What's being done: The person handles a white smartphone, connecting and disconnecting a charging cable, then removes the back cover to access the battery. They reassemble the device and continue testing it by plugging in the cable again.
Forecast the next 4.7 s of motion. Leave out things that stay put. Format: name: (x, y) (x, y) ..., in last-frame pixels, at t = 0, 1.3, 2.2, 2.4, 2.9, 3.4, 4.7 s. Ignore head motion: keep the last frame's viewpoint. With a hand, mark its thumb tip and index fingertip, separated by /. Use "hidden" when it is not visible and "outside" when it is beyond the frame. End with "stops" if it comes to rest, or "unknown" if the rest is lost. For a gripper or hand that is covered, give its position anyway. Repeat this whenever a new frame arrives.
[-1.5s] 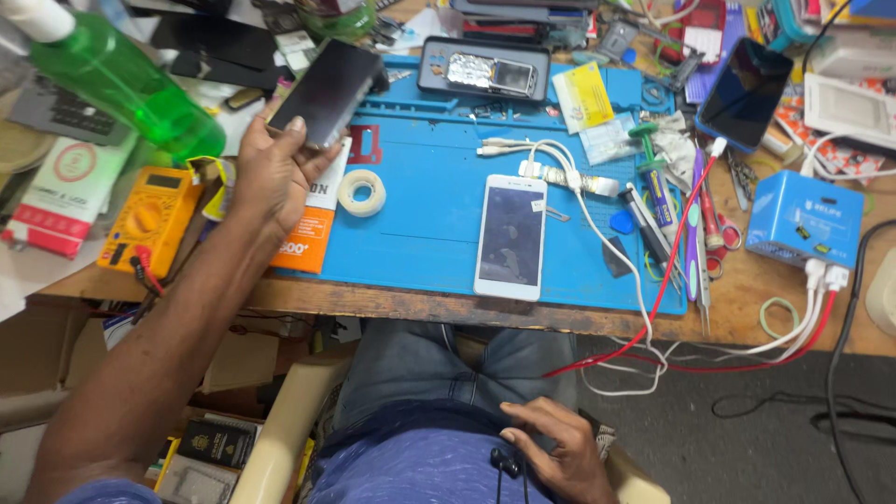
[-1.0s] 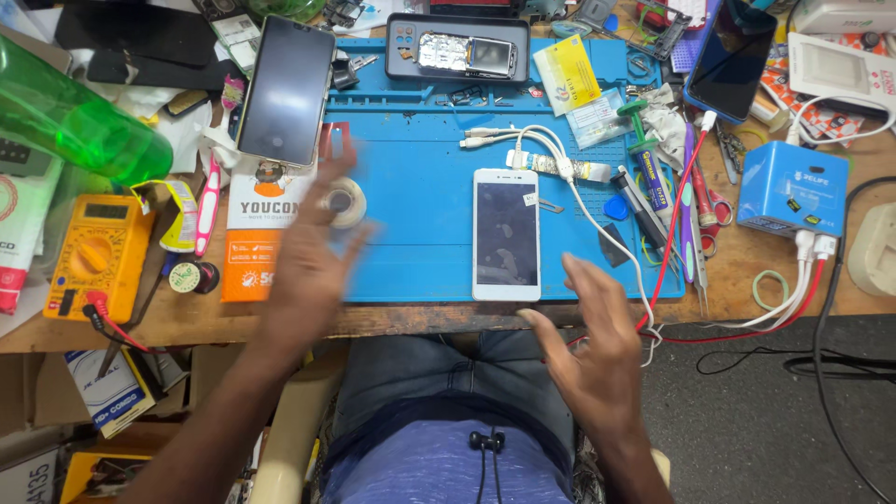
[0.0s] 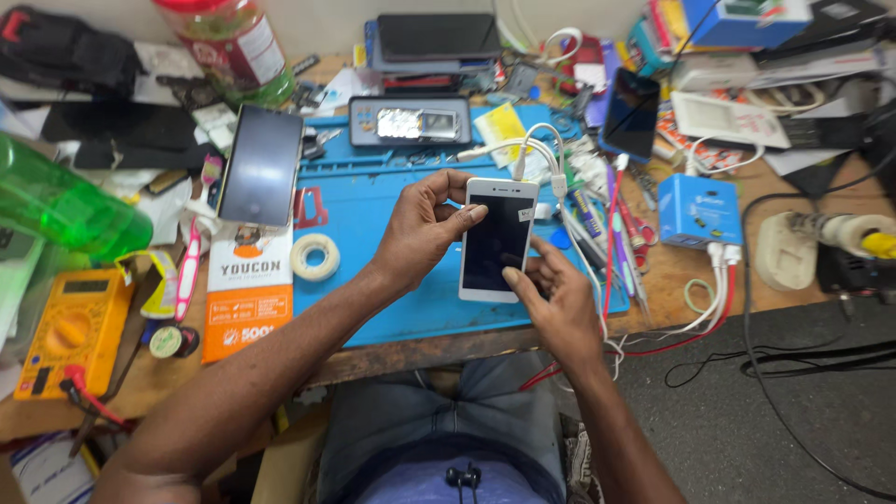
white smartphone with rose-gold back: (497, 239) (493, 222) (500, 226) (498, 225) (499, 229) (500, 230) (513, 258)
white multi-head charging cable: (559, 183) (557, 157) (590, 152) (606, 162) (605, 166) (603, 165) (589, 327)
left hand: (483, 211)/(485, 191) (490, 219)/(499, 199) (494, 218)/(502, 209) (495, 217)/(503, 208) (497, 220)/(504, 211) (495, 222)/(501, 216) (496, 264)/(505, 258)
right hand: (507, 275)/(522, 237) (517, 249)/(538, 218) (510, 250)/(519, 221) (510, 251)/(521, 221) (510, 255)/(520, 223) (513, 254)/(523, 222) (516, 273)/(533, 259)

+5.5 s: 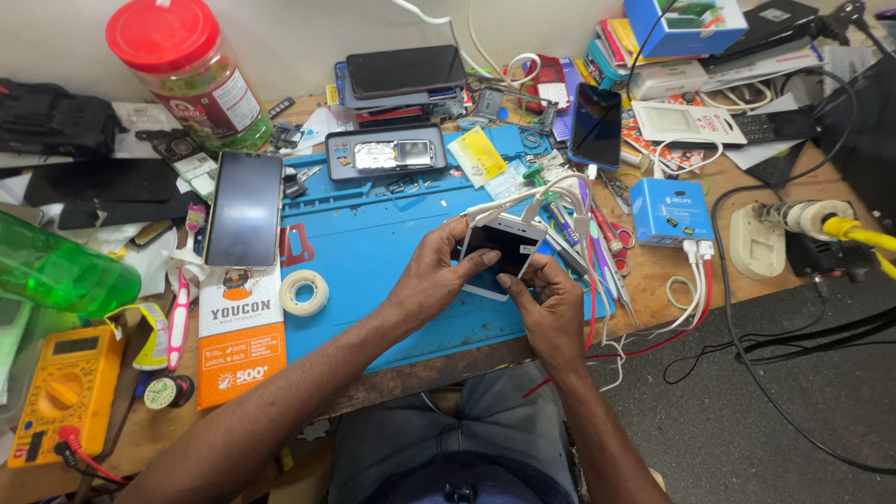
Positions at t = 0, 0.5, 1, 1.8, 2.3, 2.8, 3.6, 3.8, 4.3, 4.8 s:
white multi-head charging cable: (581, 224) (583, 218) (570, 202) (569, 211) stops

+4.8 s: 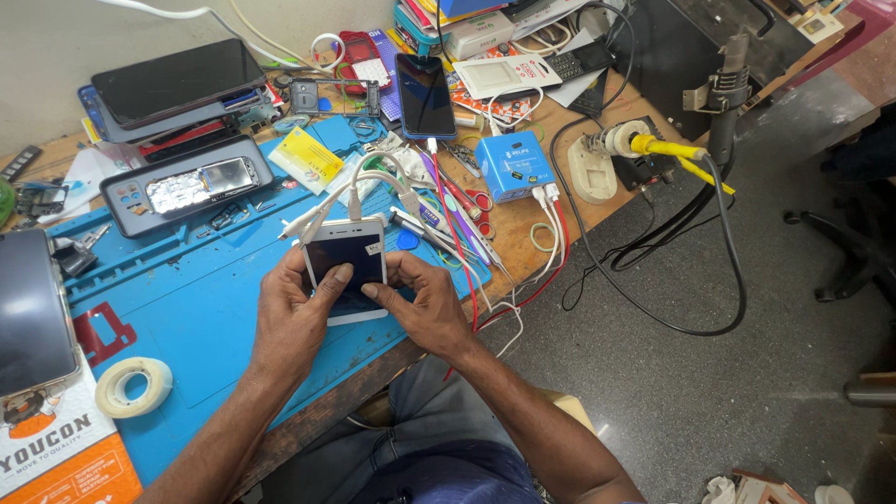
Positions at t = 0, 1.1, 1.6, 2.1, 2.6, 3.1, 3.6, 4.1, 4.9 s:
white smartphone with rose-gold back: (347, 270) (320, 287) (318, 286) (328, 288) (316, 292) (316, 292) (318, 295) (304, 323) (311, 319)
white multi-head charging cable: (410, 202) (375, 398) (359, 410) (334, 422) (308, 420) (335, 420) (339, 423) (298, 454) (301, 452)
left hand: (349, 272)/(347, 259) (300, 293)/(317, 276) (306, 295)/(313, 269) (304, 297)/(311, 268) (285, 373)/(278, 344) (314, 404)/(296, 391) (307, 364)/(289, 363) (274, 387)/(254, 384) (254, 404)/(246, 379)
right hand: (366, 291)/(368, 276) (369, 326)/(363, 281) outside/(390, 490) (339, 445)/(323, 412) (325, 434)/(306, 421) (363, 392)/(352, 371) (368, 307)/(299, 255) (355, 332)/(285, 286) (358, 328)/(304, 287)

